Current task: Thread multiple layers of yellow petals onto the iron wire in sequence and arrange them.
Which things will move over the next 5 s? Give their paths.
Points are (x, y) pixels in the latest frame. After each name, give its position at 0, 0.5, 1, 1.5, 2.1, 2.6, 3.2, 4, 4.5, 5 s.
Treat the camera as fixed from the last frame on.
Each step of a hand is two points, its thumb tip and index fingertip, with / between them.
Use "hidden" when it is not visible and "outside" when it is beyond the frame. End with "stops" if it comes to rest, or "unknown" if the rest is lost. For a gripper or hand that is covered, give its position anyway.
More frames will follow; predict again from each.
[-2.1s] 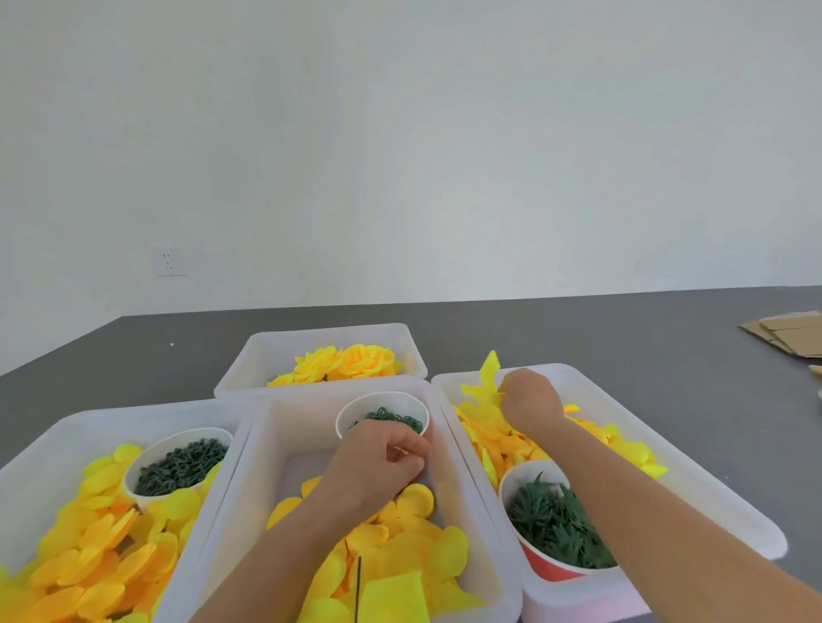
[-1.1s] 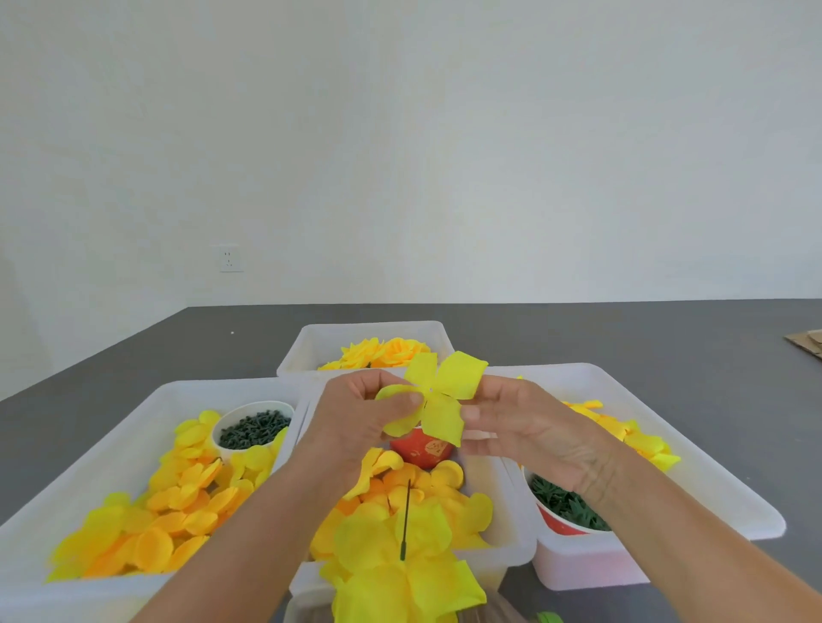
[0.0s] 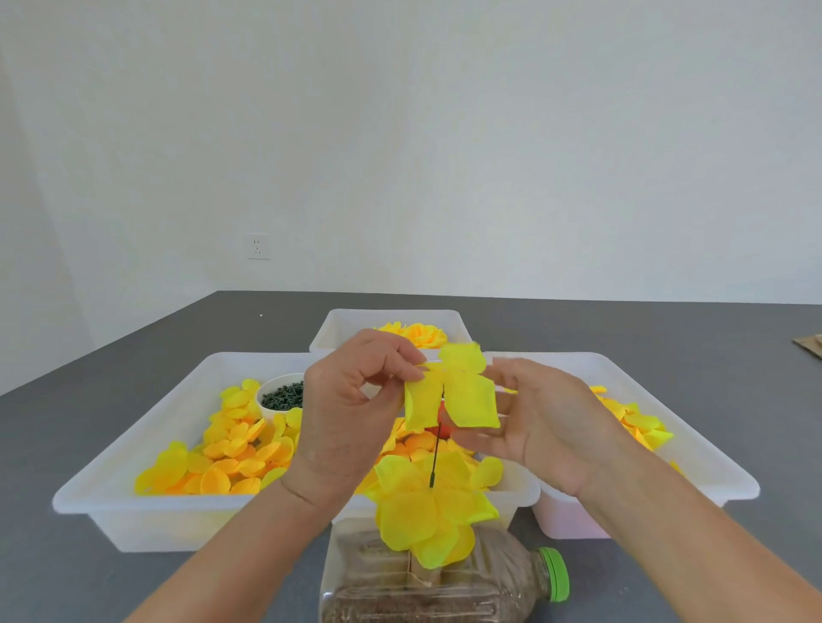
yellow four-lobed fabric petal layer: (448, 387) (468, 377) (447, 380) (448, 376) (446, 382) (435, 409) (436, 424) (441, 426) (440, 437) (441, 444)
left hand: (404, 376)/(422, 371) (404, 362)/(401, 352) (447, 397)/(448, 393) (430, 378)/(442, 379) (424, 374)/(437, 381) (429, 411)/(433, 401) (430, 415)/(431, 417) (438, 423)/(432, 420) (437, 425)/(430, 428) (428, 433)/(405, 421)
right hand: (473, 368)/(450, 376) (459, 386)/(461, 372) (453, 386)/(442, 371) (462, 386)/(440, 372) (460, 387)/(446, 372) (437, 409)/(433, 395) (435, 423)/(421, 403) (436, 422)/(432, 406) (434, 434)/(434, 423) (435, 438)/(430, 419)

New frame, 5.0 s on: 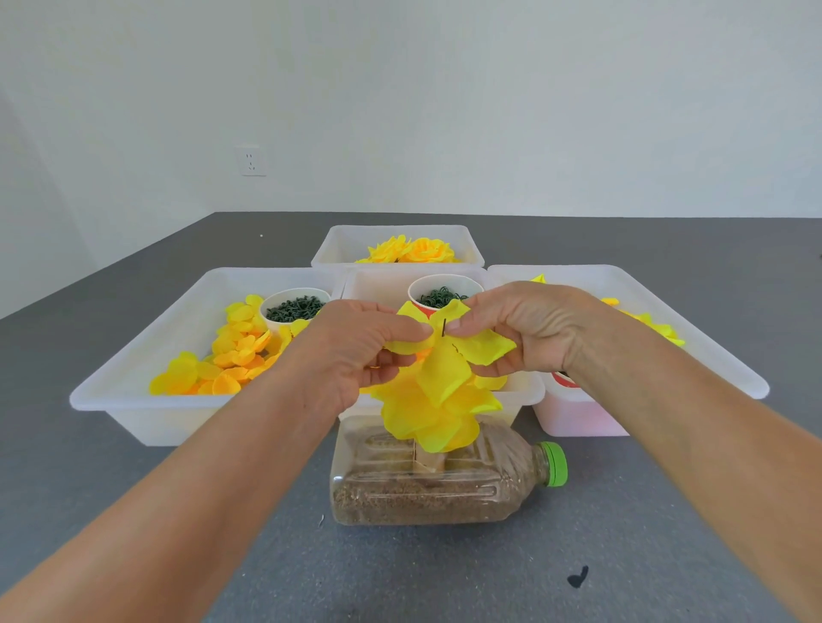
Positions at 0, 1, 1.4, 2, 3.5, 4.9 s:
yellow four-lobed fabric petal layer: (446, 343) (440, 370) (439, 378) (439, 383) (439, 390) (448, 380)
left hand: (433, 332)/(409, 321) (427, 366)/(416, 344) (435, 380)/(422, 353) (438, 391)/(421, 355) (440, 385)/(435, 382) (451, 380)/(444, 379)
right hand: (440, 337)/(435, 319) (435, 373)/(423, 352) (436, 385)/(426, 354) (433, 390)/(427, 350) (427, 390)/(428, 379) (565, 363)/(565, 368)

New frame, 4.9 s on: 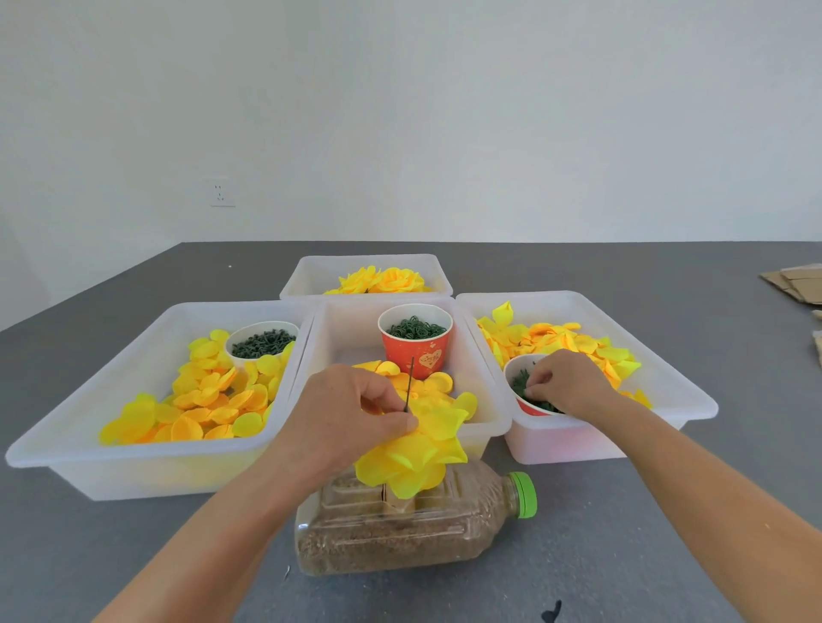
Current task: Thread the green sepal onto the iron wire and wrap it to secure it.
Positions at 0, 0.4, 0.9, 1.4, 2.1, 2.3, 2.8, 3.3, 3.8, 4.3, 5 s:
yellow four-lobed fabric petal layer: (414, 417) (412, 424) (411, 423) (398, 430) stops
green star-shaped sepal: hidden hidden (494, 345) (430, 356) (409, 333) (412, 332) (410, 357) (407, 365) stops
left hand: (417, 416)/(410, 415) (415, 416)/(411, 418) (420, 405)/(410, 403) (423, 349)/(422, 351) (404, 335)/(403, 327) (405, 335)/(405, 324) (399, 355)/(402, 344) (401, 353)/(408, 350) (402, 362)/(405, 350) (406, 365)/(407, 354) (402, 372)/(408, 352)
right hand: (532, 390)/(532, 394) (545, 375)/(549, 386) (496, 343)/(505, 342) (434, 349)/(439, 359) (424, 348)/(420, 333) (425, 352)/(422, 332) (413, 358)/(415, 341) (407, 364)/(406, 347) (406, 360)/(405, 351) (408, 366)/(397, 356) (410, 369)/(384, 357)

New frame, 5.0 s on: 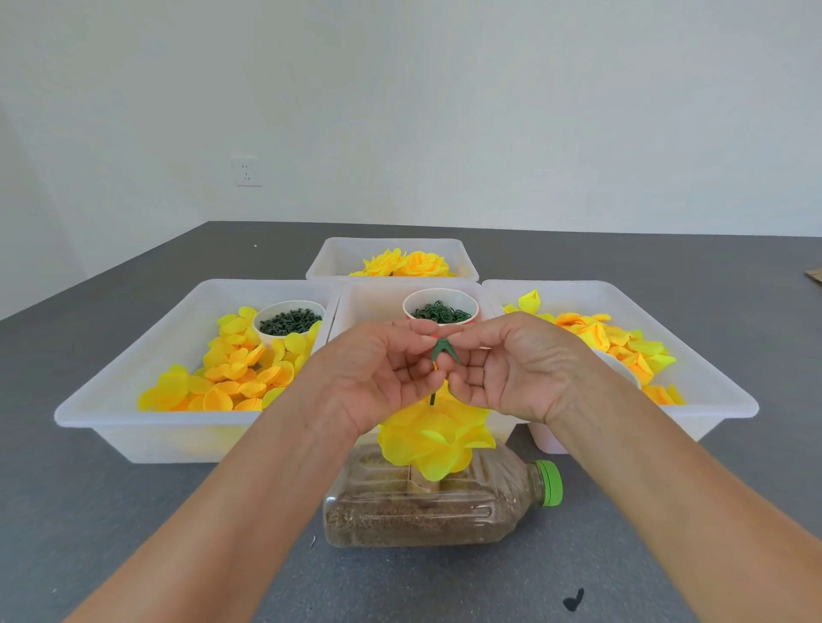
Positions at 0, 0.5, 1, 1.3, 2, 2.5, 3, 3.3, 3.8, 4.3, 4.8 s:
green star-shaped sepal: (442, 347) (443, 347) (443, 347) (439, 351) (436, 371) (433, 392) (431, 396) (429, 395) (430, 396) stops
left hand: (434, 354)/(442, 334) (434, 354)/(441, 335) (437, 353)/(446, 335) (431, 346)/(431, 334) (423, 374)/(429, 354) (426, 385)/(429, 374) (422, 396)/(427, 380) (422, 400)/(425, 387) (421, 394)/(428, 392) (430, 388)/(433, 389) (433, 392)/(434, 393)
right hand: (442, 351)/(416, 338) (442, 355)/(421, 342) (444, 351)/(429, 343) (437, 352)/(432, 337) (436, 370)/(436, 357) (434, 390)/(429, 381) (427, 406)/(424, 388) (424, 405)/(428, 387) (428, 406)/(426, 390) stops

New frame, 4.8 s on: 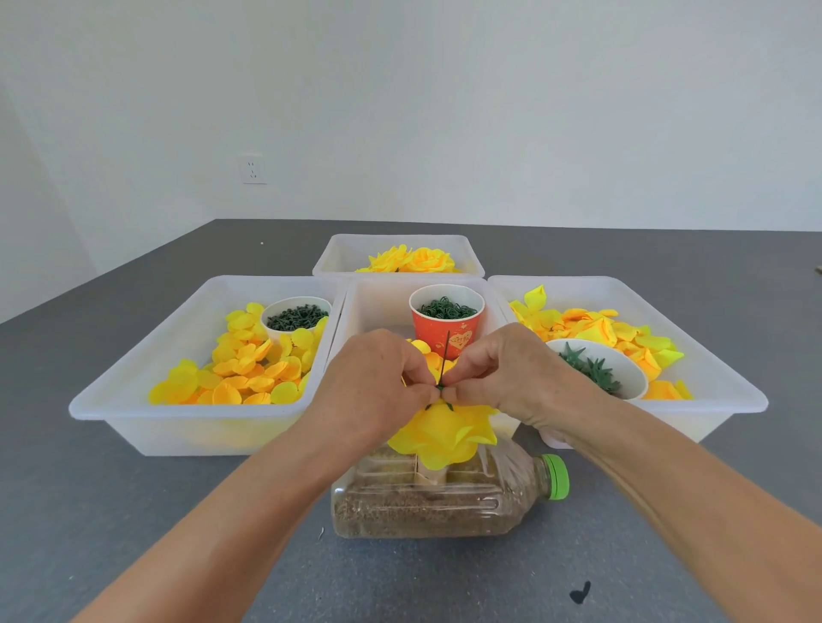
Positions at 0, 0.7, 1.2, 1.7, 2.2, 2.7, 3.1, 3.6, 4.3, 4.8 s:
left hand: (440, 385)/(441, 386) (442, 394)/(433, 393) (434, 389)/(428, 399) (435, 398)/(428, 390) (433, 397)/(429, 397) (432, 395)/(418, 384) (432, 397)/(419, 383) (429, 405)/(421, 386) (436, 397)/(434, 395) (419, 387)/(421, 376)

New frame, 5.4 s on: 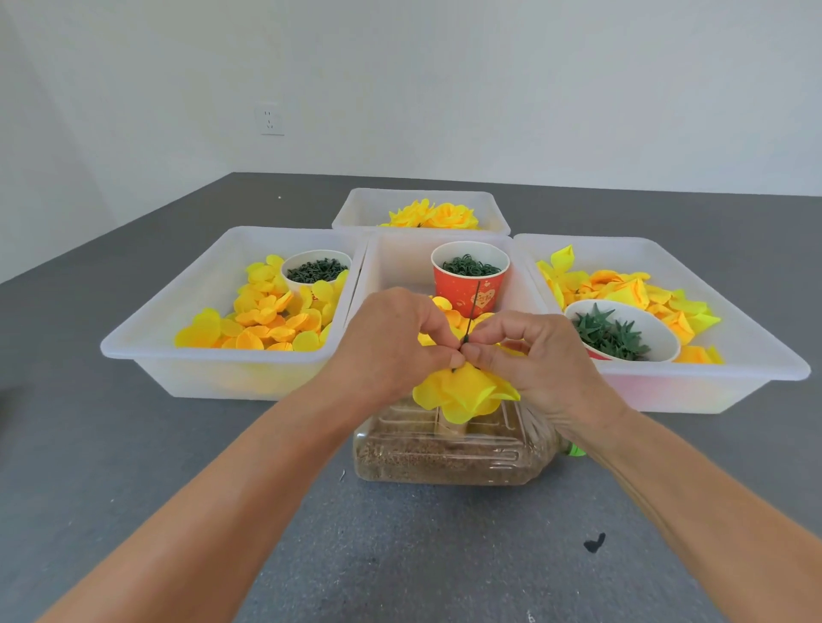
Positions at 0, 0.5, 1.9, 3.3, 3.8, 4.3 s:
left hand: (464, 354)/(459, 348) (459, 359)/(456, 351) (452, 354)/(457, 348) (460, 353)/(458, 350) (464, 340)/(462, 346) (480, 330)/(482, 335)

